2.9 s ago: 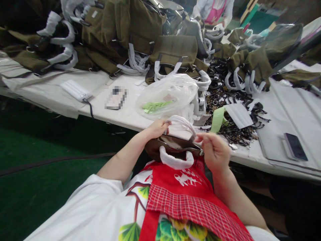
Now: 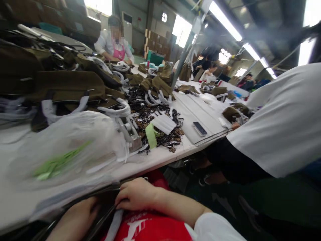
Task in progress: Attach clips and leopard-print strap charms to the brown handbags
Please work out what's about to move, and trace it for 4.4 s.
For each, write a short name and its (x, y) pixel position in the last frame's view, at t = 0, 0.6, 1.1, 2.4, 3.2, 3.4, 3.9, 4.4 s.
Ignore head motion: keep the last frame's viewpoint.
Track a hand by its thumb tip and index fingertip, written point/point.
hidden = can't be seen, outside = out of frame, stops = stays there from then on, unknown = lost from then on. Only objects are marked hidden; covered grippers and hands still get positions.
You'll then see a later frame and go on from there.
brown handbag with white-wrapped handles: (95, 214) (81, 232) outside (75, 232) (74, 234) (72, 238) outside outside
left hand: (99, 203)/(103, 206) (99, 209)/(107, 205) (87, 209)/(97, 203) (58, 214)/(69, 204) outside/(56, 230) outside/(54, 229) (51, 235)/(57, 225) (28, 230)/(11, 228)
right hand: (117, 209)/(117, 205) (111, 205)/(104, 194) (104, 206)/(103, 204) (84, 211)/(95, 218) (80, 216)/(88, 225) (75, 225)/(86, 232) (63, 237)/(49, 233) (63, 238)/(53, 233)

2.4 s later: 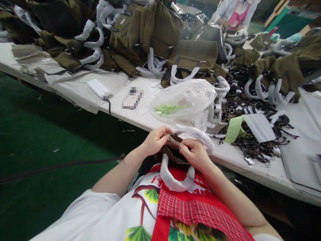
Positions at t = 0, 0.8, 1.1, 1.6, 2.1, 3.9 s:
left hand: (169, 137)/(172, 135) (161, 146)/(166, 143) (161, 145)/(165, 142) (165, 144)/(167, 142) (162, 134)/(155, 127) (277, 68)/(267, 75)
right hand: (181, 146)/(184, 155) (174, 147)/(174, 154) (170, 148)/(172, 157) (168, 149)/(164, 142) (169, 150)/(165, 144) unknown

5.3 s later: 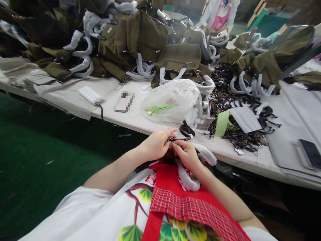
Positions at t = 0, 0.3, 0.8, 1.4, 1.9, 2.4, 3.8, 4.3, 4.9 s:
brown handbag with white-wrapped handles: (173, 157) (173, 155) (180, 155) (175, 152) (172, 154) (172, 154) (181, 154) (172, 155) (170, 150)
coiled dark shoulder strap with clips: (186, 131) (188, 130) (191, 129) (190, 128) (189, 128) (188, 129) (185, 132) (196, 116) (177, 144)
left hand: (168, 142)/(178, 130) (171, 138)/(178, 131) (181, 147)/(192, 138) (181, 138)/(179, 142) (182, 145)/(179, 150) (181, 144)/(178, 150) (170, 151)/(175, 151) (177, 148)/(178, 145) (171, 132)/(171, 134)
right hand: (173, 145)/(170, 151) (174, 145)/(172, 147) (179, 143)/(176, 149) (182, 145)/(183, 142) (182, 147)/(182, 147) (183, 147)/(180, 147) (189, 141)/(187, 138) (193, 130)/(193, 127) (185, 156)/(182, 156)

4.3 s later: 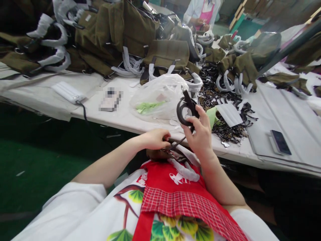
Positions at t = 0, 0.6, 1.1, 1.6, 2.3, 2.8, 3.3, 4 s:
brown handbag with white-wrapped handles: (165, 153) (162, 148) (157, 148) (154, 150) (153, 143) (160, 144) (166, 141) (164, 139)
coiled dark shoulder strap with clips: (187, 112) (169, 141) hidden hidden hidden hidden hidden hidden
leopard-print strap charm: hidden hidden hidden hidden hidden hidden (200, 119) (217, 125)
left hand: (169, 145)/(170, 143) (163, 130)/(162, 132) (156, 131)/(155, 133) (156, 134)/(156, 135) (149, 128)/(145, 128) (138, 115)/(140, 119) (142, 121)/(140, 116) (186, 144)/(186, 125)
right hand: (184, 127)/(183, 124) (177, 153)/(174, 152) (165, 148)/(167, 148) (160, 151)/(157, 151) (183, 151)/(178, 153) (192, 134)/(188, 134) (199, 120)/(199, 122) (226, 121)/(222, 122)

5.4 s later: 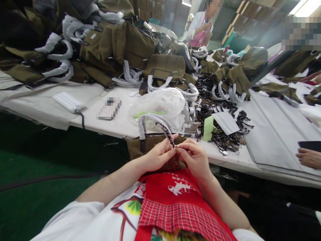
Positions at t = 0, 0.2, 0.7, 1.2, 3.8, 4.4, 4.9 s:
brown handbag with white-wrapped handles: (153, 153) (153, 153) (153, 153) (153, 153) (165, 153) stops
leopard-print strap charm: (175, 154) (179, 152) (181, 152) (184, 163) (175, 159) (174, 159) (178, 161)
left hand: (178, 150)/(180, 135) (171, 148)/(167, 157) (184, 148)/(180, 151) (183, 147)/(178, 150) (172, 143)/(166, 145) (174, 140)/(167, 141) (177, 151)/(174, 156)
right hand: (178, 149)/(176, 150) (185, 147)/(185, 152) (186, 149)/(181, 155) (183, 147)/(180, 152) (177, 146)/(176, 151) (177, 148)/(175, 153) (181, 149)/(181, 155)

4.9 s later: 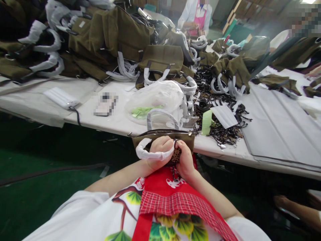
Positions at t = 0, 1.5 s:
leopard-print strap charm: (176, 156) (166, 145)
left hand: (174, 146)/(172, 151) (161, 152)/(168, 137)
right hand: (179, 144)/(179, 150) (182, 128)/(181, 125)

